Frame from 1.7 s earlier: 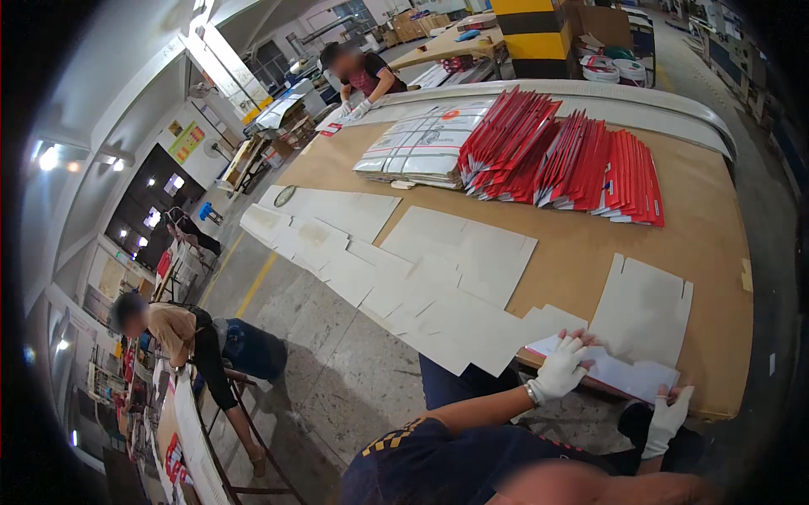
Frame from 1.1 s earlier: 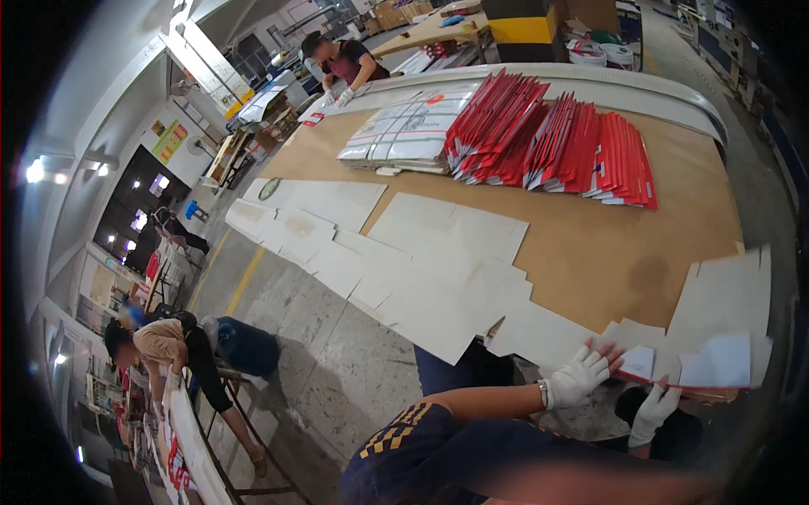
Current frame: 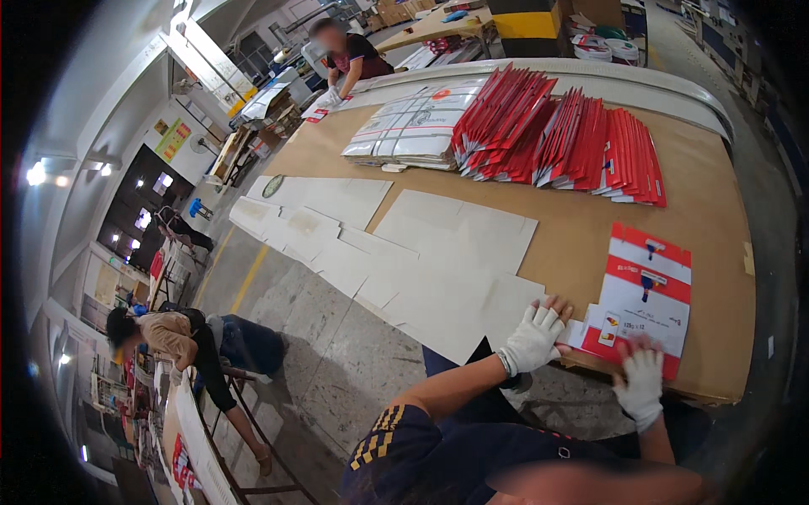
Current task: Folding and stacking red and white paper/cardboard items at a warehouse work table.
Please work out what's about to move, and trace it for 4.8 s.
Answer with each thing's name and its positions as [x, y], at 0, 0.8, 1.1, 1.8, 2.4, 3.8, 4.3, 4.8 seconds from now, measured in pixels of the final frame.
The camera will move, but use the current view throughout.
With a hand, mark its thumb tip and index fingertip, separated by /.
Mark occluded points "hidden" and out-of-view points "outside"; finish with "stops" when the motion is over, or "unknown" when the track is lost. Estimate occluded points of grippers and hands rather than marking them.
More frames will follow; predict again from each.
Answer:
red and white carton blank: [636, 309] [636, 320] [639, 321] [642, 322] [643, 314] [700, 269] [655, 172] [660, 171]
red and white carton blank: [453, 258] [453, 258] [453, 258] [453, 258] [453, 258] [453, 258] [452, 268] [598, 316]
left hand: [557, 347]/[567, 311] [531, 305]/[509, 286] [549, 335]/[555, 301] [571, 349]/[591, 323] [571, 352]/[587, 323] [482, 377]/[468, 325] [439, 351]/[448, 332] [502, 352]/[505, 325]
right hand: [622, 380]/[628, 344] [604, 380]/[609, 349] [614, 372]/[608, 348] [688, 356]/[683, 336] [605, 369]/[612, 324] [743, 312]/[741, 307] [669, 202]/[677, 189] [644, 378]/[642, 366]

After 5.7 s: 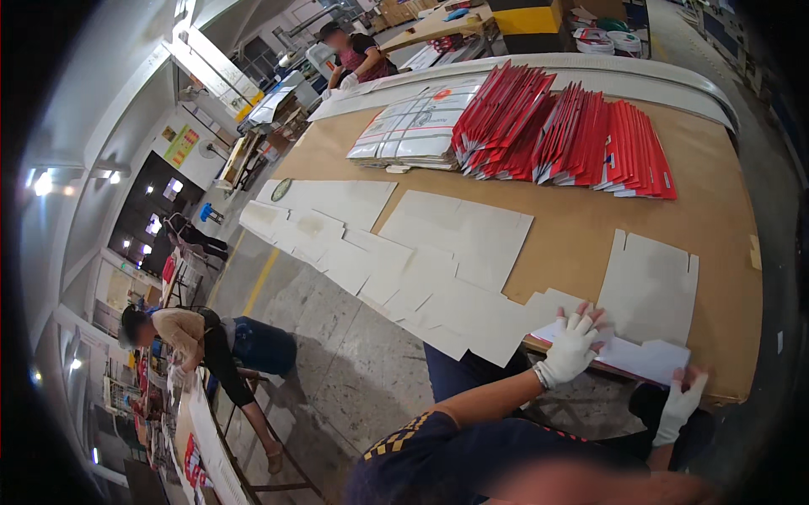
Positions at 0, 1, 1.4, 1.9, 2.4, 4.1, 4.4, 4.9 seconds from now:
red and white carton blank: [638, 316] [619, 306] [645, 305] [630, 316] [632, 317] [635, 315] [657, 301] [679, 170]
left hand: [593, 356]/[600, 339] [532, 375]/[547, 349] [536, 337]/[540, 331] [528, 370]/[541, 327] [525, 321]/[495, 290] [592, 306]/[589, 275] [577, 378]/[588, 333] [455, 367]/[443, 326]
right hand: [672, 376]/[693, 363] [658, 358]/[655, 333] [671, 359]/[677, 326] [620, 381]/[617, 350] [610, 382]/[613, 352] [605, 392]/[603, 365] [676, 387]/[674, 381] [697, 188]/[695, 183]

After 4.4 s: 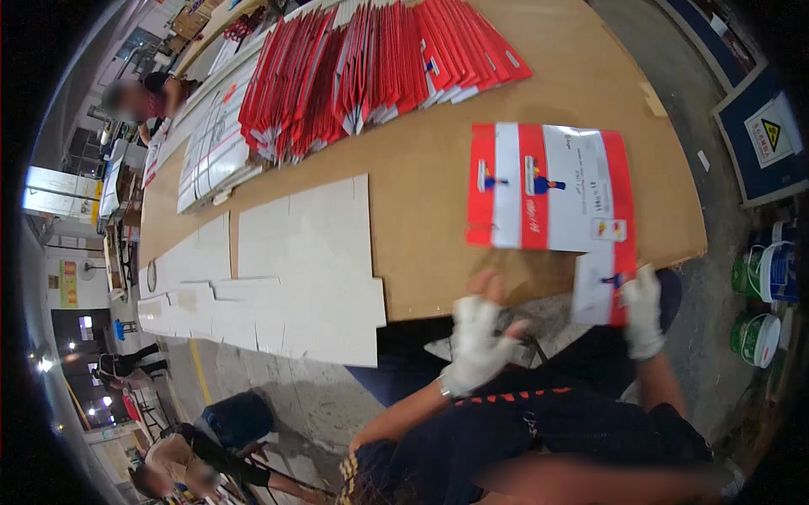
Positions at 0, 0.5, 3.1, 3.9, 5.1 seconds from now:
red and white carton blank: [562, 202] [530, 42] [508, 52] [508, 52] hidden
red and white carton blank: [307, 265] [307, 265] [553, 212] [562, 221] [580, 217]
left hand: [509, 324]/[495, 279] [385, 361]/[348, 334] [486, 301]/[482, 286] [499, 300]/[488, 252] [500, 290]/[511, 252]
right hand: [624, 279]/[619, 273] [560, 56]/[555, 51] [613, 253]/[603, 229] [572, 294]/[558, 265] [571, 287]/[551, 267]

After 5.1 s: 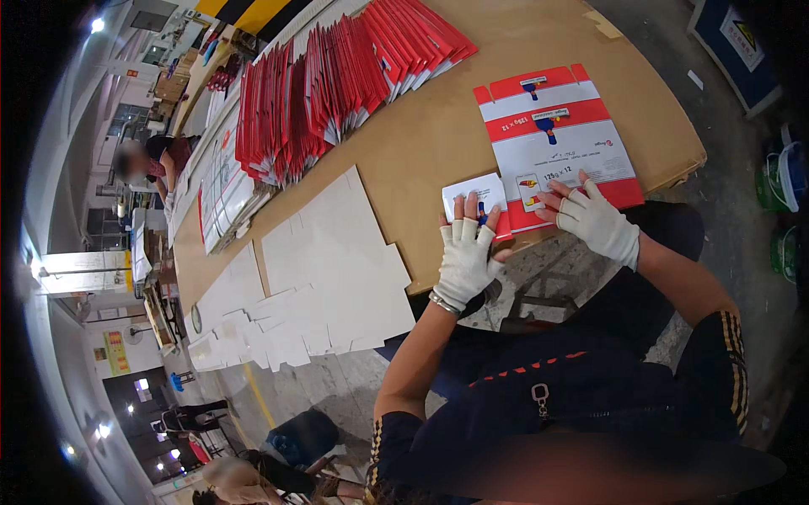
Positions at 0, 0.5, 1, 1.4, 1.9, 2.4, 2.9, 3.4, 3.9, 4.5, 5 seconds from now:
red and white carton blank: [550, 151] [547, 150] [546, 152] [544, 156] [570, 156] [550, 34] [428, 22] [428, 22] [428, 22] hidden hidden
red and white carton blank: [329, 259] [329, 259] [329, 259] [329, 259] [329, 259] [329, 259] [360, 244] [520, 186] [547, 160] [602, 157] [517, 156]
left hand: [496, 245]/[493, 205] [499, 239]/[497, 203] [493, 244]/[499, 217] [501, 237]/[500, 215] [535, 223]/[508, 188] [429, 329]/[388, 304] [410, 325]/[402, 317] [457, 279]/[444, 254] [537, 249]/[534, 230] [569, 248]/[563, 196] [483, 294]/[482, 256]
right hand: [566, 224]/[538, 209] [559, 233]/[537, 216] [558, 235]/[536, 220] [561, 232]/[537, 220] [578, 279]/[575, 257] [598, 41]/[593, 37] [457, 185]/[422, 156] [623, 195]/[616, 192] [639, 188]/[641, 160] [584, 227]/[582, 222] [596, 180]/[577, 159]

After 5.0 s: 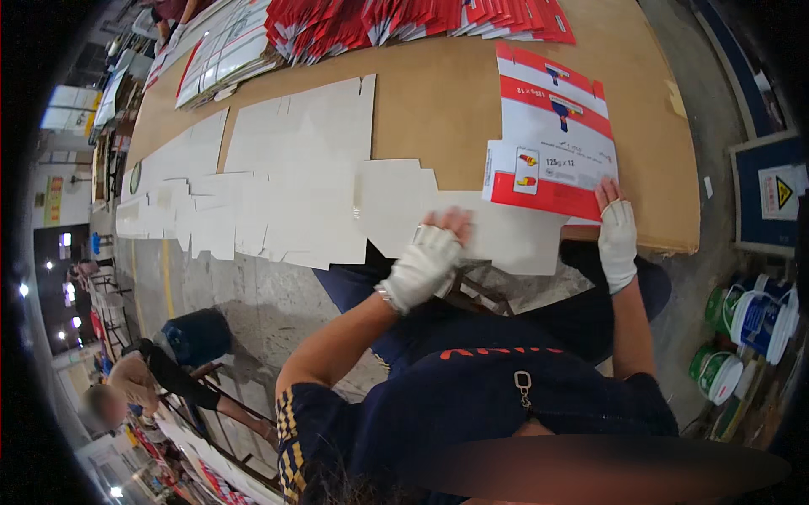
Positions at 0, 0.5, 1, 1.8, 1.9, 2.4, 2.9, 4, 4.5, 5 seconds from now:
red and white carton blank: [550, 151] [591, 138] [556, 161] [565, 157] [565, 159] [564, 161] [561, 158] outside stops
red and white carton blank: [301, 164] [301, 164] [301, 164] [301, 164] [301, 164] [301, 164] [301, 164] [339, 153] [518, 176] [548, 182]
left hand: [453, 259]/[472, 223] [454, 208]/[454, 189] [402, 236]/[410, 189] [478, 216]/[485, 171] [486, 222]/[495, 173] [486, 220]/[494, 179] [506, 159]/[486, 115] [357, 258]/[359, 240] [404, 236]/[401, 200] [485, 239]/[493, 221]
right hand: [605, 212]/[599, 186] [611, 225]/[615, 185] [535, 250]/[528, 213] [547, 225]/[526, 200] [543, 226]/[524, 201] [535, 241]/[519, 214] [528, 264]/[530, 239] [509, 113]/[500, 73] [610, 233]/[602, 226] [616, 259]/[618, 235]

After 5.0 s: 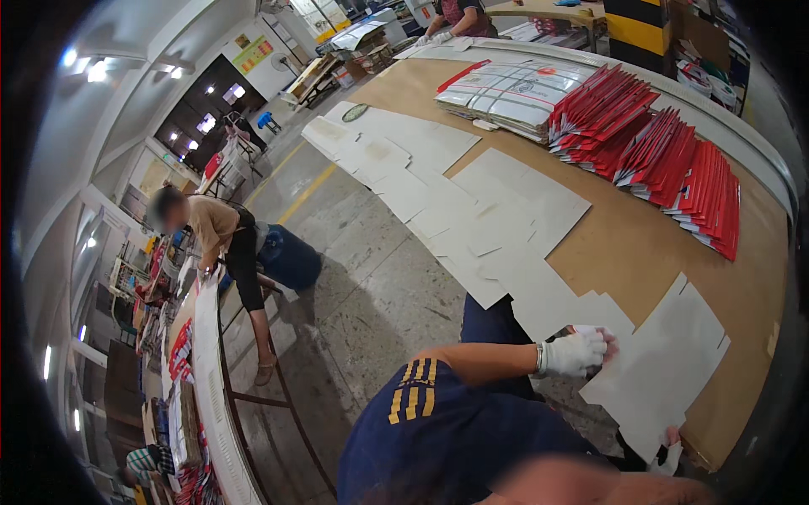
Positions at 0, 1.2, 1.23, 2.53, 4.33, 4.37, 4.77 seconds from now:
red and white carton blank: [655, 360] [677, 339] [673, 337] [674, 361] stops
left hand: [590, 371]/[605, 363] [616, 434]/[637, 402] [609, 425]/[631, 396] [562, 322]/[564, 267] [604, 354]/[632, 336] stops
right hand: [656, 448]/[670, 431] [667, 403]/[685, 380] [671, 404]/[687, 381] [616, 408]/[636, 378] [624, 394]/[627, 370] stops

